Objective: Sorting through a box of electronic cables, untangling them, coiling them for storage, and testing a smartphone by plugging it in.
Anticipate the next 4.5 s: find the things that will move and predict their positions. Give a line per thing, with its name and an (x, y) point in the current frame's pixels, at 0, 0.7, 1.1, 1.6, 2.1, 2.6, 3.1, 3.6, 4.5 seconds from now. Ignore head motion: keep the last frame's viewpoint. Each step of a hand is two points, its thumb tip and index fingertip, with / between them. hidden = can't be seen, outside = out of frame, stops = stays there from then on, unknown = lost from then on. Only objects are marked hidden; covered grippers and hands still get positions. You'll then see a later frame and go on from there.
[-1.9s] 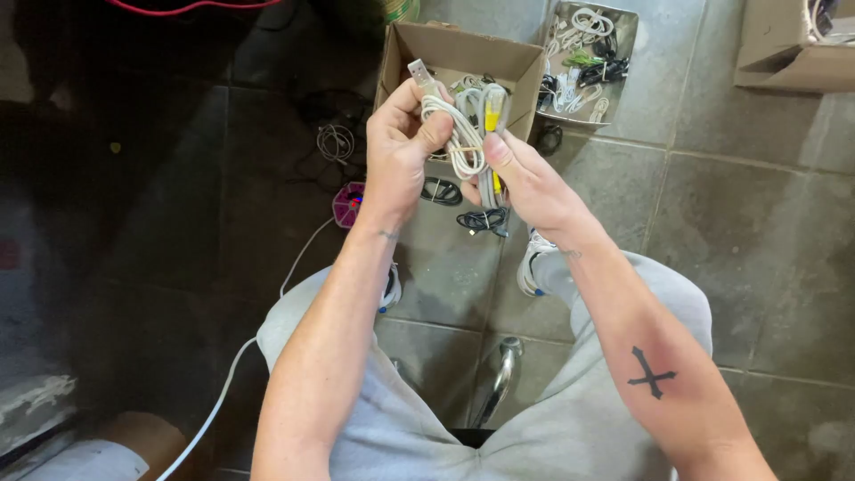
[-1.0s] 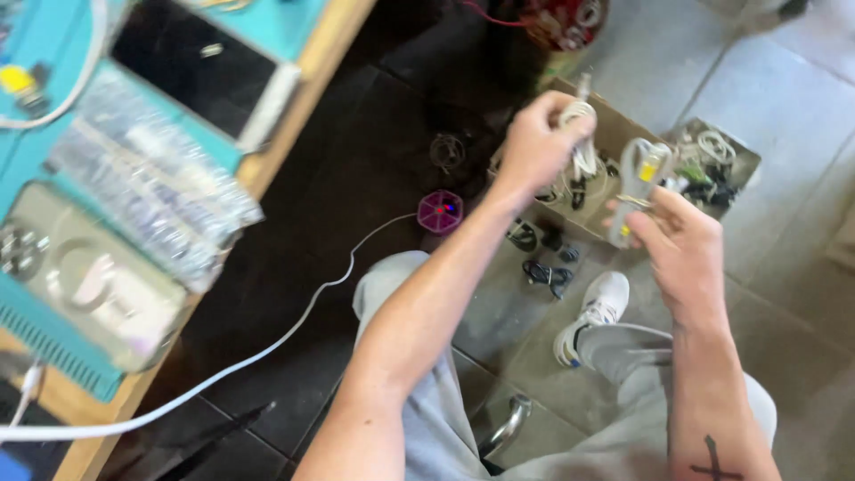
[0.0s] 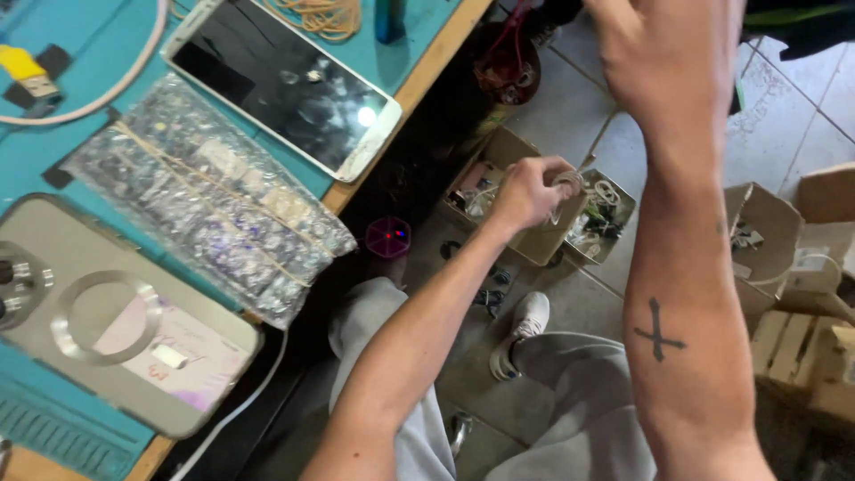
white USB charging cable: (565, 187) (587, 242) (603, 231) (546, 186) (590, 218) (619, 267) (616, 250) (590, 258) (602, 232)
left hand: (575, 189)/(578, 178) (589, 231)/(604, 218) (594, 207)/(582, 205) (515, 121)/(521, 143) (524, 119)/(529, 129) (609, 314)/(619, 285) (544, 233)/(528, 248) (584, 243)/(563, 251) (583, 198)/(587, 196)

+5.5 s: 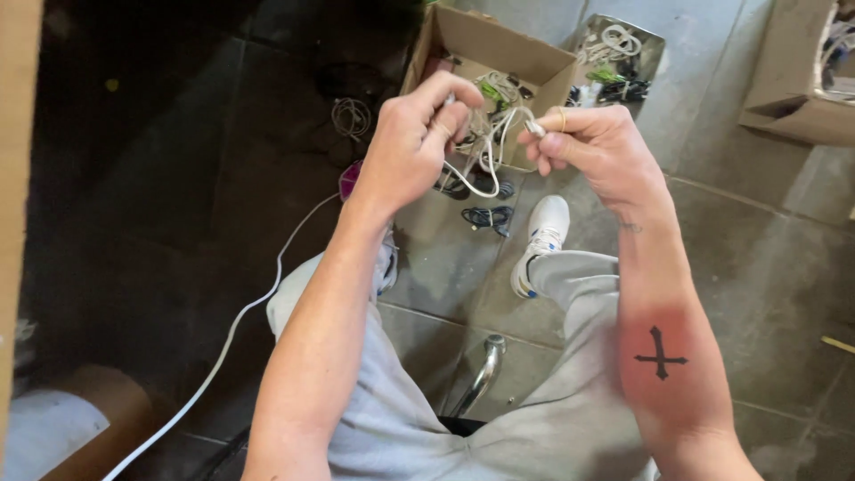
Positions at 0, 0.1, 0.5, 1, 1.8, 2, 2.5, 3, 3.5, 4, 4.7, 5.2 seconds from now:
white USB charging cable: (486, 158) (471, 166) (405, 189) (404, 224) (400, 219) (399, 217) (398, 221) (391, 213) (398, 236) (412, 280) (472, 264) (463, 291)
left hand: (459, 110)/(477, 110) (443, 106)/(461, 104) (344, 155)/(366, 150) (341, 209)/(341, 204) (360, 207)/(364, 196) (361, 207)/(367, 200) (363, 209)/(375, 201) (357, 197)/(366, 196) (417, 208)/(417, 198) (269, 297)/(273, 294) outside outside
right hand: (534, 142)/(522, 138) (519, 150)/(505, 145) (470, 167)/(465, 172) (397, 191)/(398, 201) (393, 197)/(386, 190) (391, 193)/(383, 193) (381, 195)/(384, 199) (386, 177)/(388, 168) (414, 240)/(401, 201) (444, 233)/(437, 242) (476, 229)/(488, 234) (452, 272)/(465, 263)

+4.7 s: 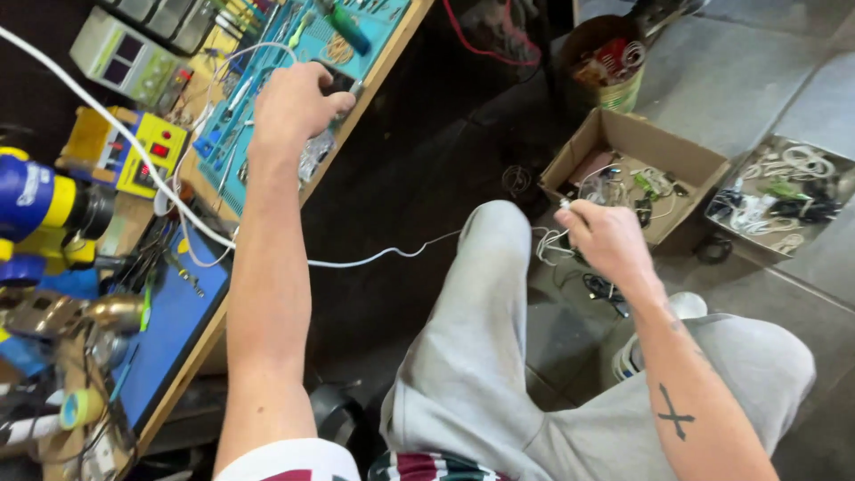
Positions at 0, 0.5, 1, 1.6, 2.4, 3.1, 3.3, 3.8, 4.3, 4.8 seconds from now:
white USB charging cable: (550, 243) (534, 250) (518, 239) (508, 239) (511, 235) (508, 242) stops
bubble-wrapped smartphone: (314, 150) (279, 141) (239, 130) (435, 239) (428, 231) stops
left hand: (351, 101)/(331, 99) (329, 128)/(295, 137) (249, 142)/(236, 114) (429, 241)/(432, 239) (425, 238)/(425, 228) (426, 240)/(418, 223) stops
right hand: (559, 213)/(570, 226) (528, 229)/(542, 233) (503, 251)/(495, 239) (460, 285)/(454, 283) (467, 272)/(478, 278) (464, 278)/(469, 301) (464, 279)/(470, 304) (469, 278)/(475, 303) stops

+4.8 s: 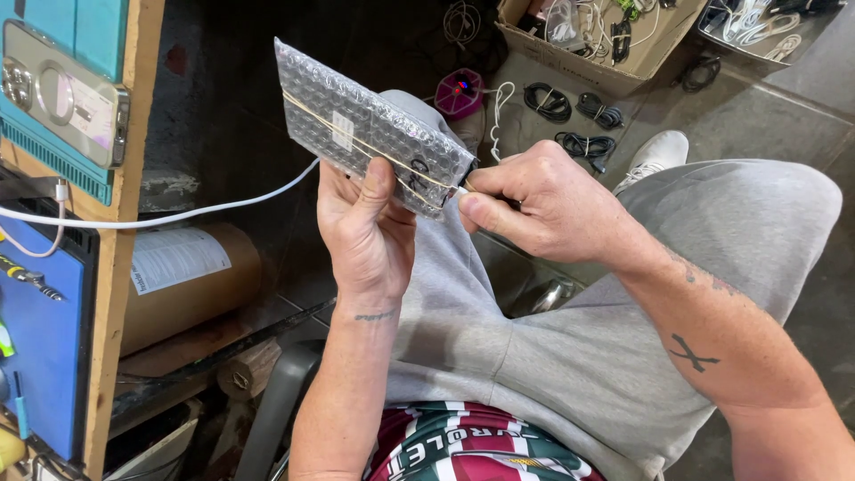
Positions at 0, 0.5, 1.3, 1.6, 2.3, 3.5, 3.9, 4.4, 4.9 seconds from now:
white USB charging cable: (497, 123) (498, 124) (474, 137) (474, 137) (474, 137) (474, 137) (474, 137) (479, 119) (476, 114)
bubble-wrapped smartphone: (370, 130) (355, 137) (340, 141) (340, 138) (341, 137) (342, 134) (344, 133) (350, 137) (238, 109)
left hand: (378, 156)/(354, 128) (379, 164)/(333, 130) (360, 158)/(311, 133) (361, 155)/(308, 129) (365, 155)/(314, 129) (367, 152)/(314, 127) (368, 149)/(312, 124) (372, 152)/(317, 130) (281, 116)/(188, 111)
right hand: (458, 199)/(476, 231) (455, 201)/(470, 228) (519, 72)/(519, 66) (520, 70)/(520, 67) (513, 75)/(511, 70) (482, 113)/(478, 112) (503, 89)/(499, 88) (428, 186)/(424, 170) (433, 175)/(439, 190)

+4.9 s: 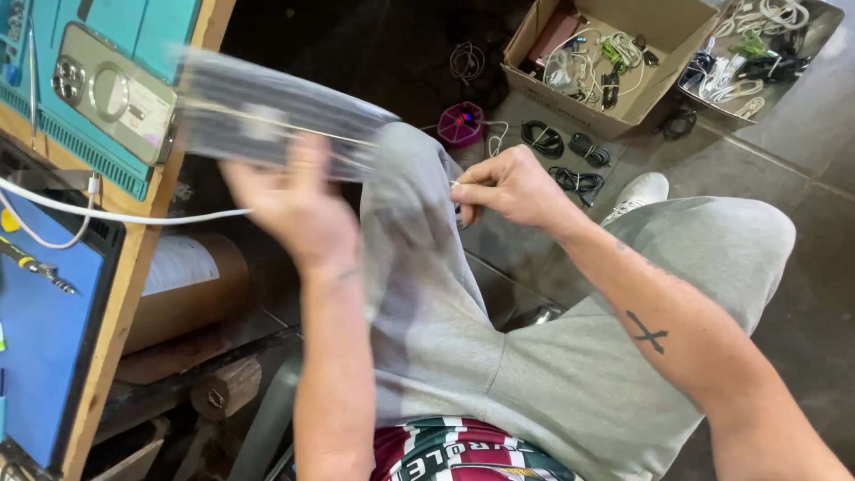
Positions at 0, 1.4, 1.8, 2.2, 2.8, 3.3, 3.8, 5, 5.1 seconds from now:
white USB charging cable: (493, 143) (586, 72) (546, 138) (552, 132) (606, 29) (586, 95) (510, 37) (573, 15) (577, 5)
bubble-wrapped smartphone: (278, 120) hidden hidden hidden (190, 51) (190, 51) (190, 51) hidden hidden
left hand: (320, 129)/(233, 118) (470, 125)/(475, 122) (477, 140)/(472, 143) (482, 137)/(480, 146) (587, 56)/(557, 65) (603, 50)/(590, 52) outside outside outside
right hand: (450, 195)/(454, 209) (616, 41)/(612, 64) (661, 13)/(648, 41) (657, 5)/(645, 37) (655, 16)/outside (593, 51)/(590, 70) (574, 13)/(530, 48) (592, 18)/(590, 20) (594, 11)/(592, 20)

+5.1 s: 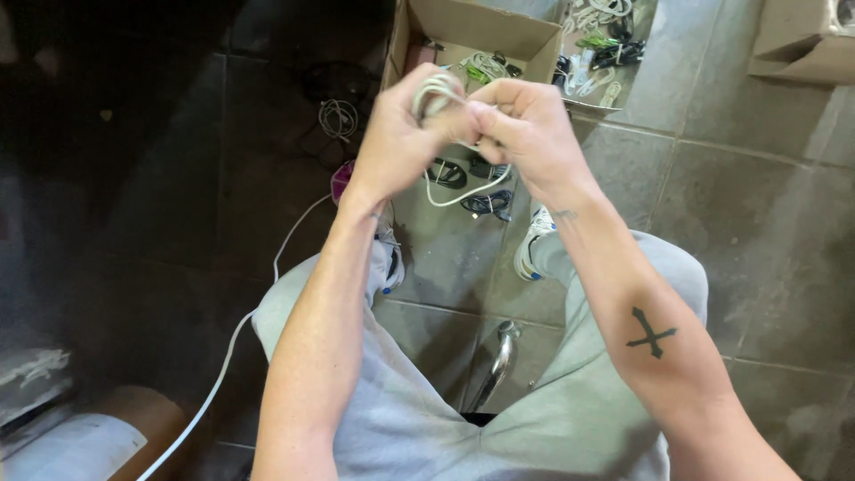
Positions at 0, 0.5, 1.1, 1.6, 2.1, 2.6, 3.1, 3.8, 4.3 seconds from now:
white USB charging cable: (444, 110) (401, 146) (465, 118) (373, 79) (391, 129) (451, 130) (445, 79) (445, 105) hidden
left hand: (473, 114)/(458, 102) (366, 45)/(374, 55) (455, 132)/(455, 147) (331, 39)/(387, 27) (366, 41)/(395, 72) (481, 165)/(452, 141) (457, 64)/(472, 80) (427, 123)/(431, 104) (399, 117)/(398, 103)
right hand: (463, 108)/(464, 116) (419, 188)/(407, 194) (526, 67)/(469, 113) (549, 52)/(500, 88) (437, 160)/(420, 118) (475, 130)/(465, 126) (464, 123)/(460, 146) (487, 111)/(488, 83) (579, 75)/(565, 70)

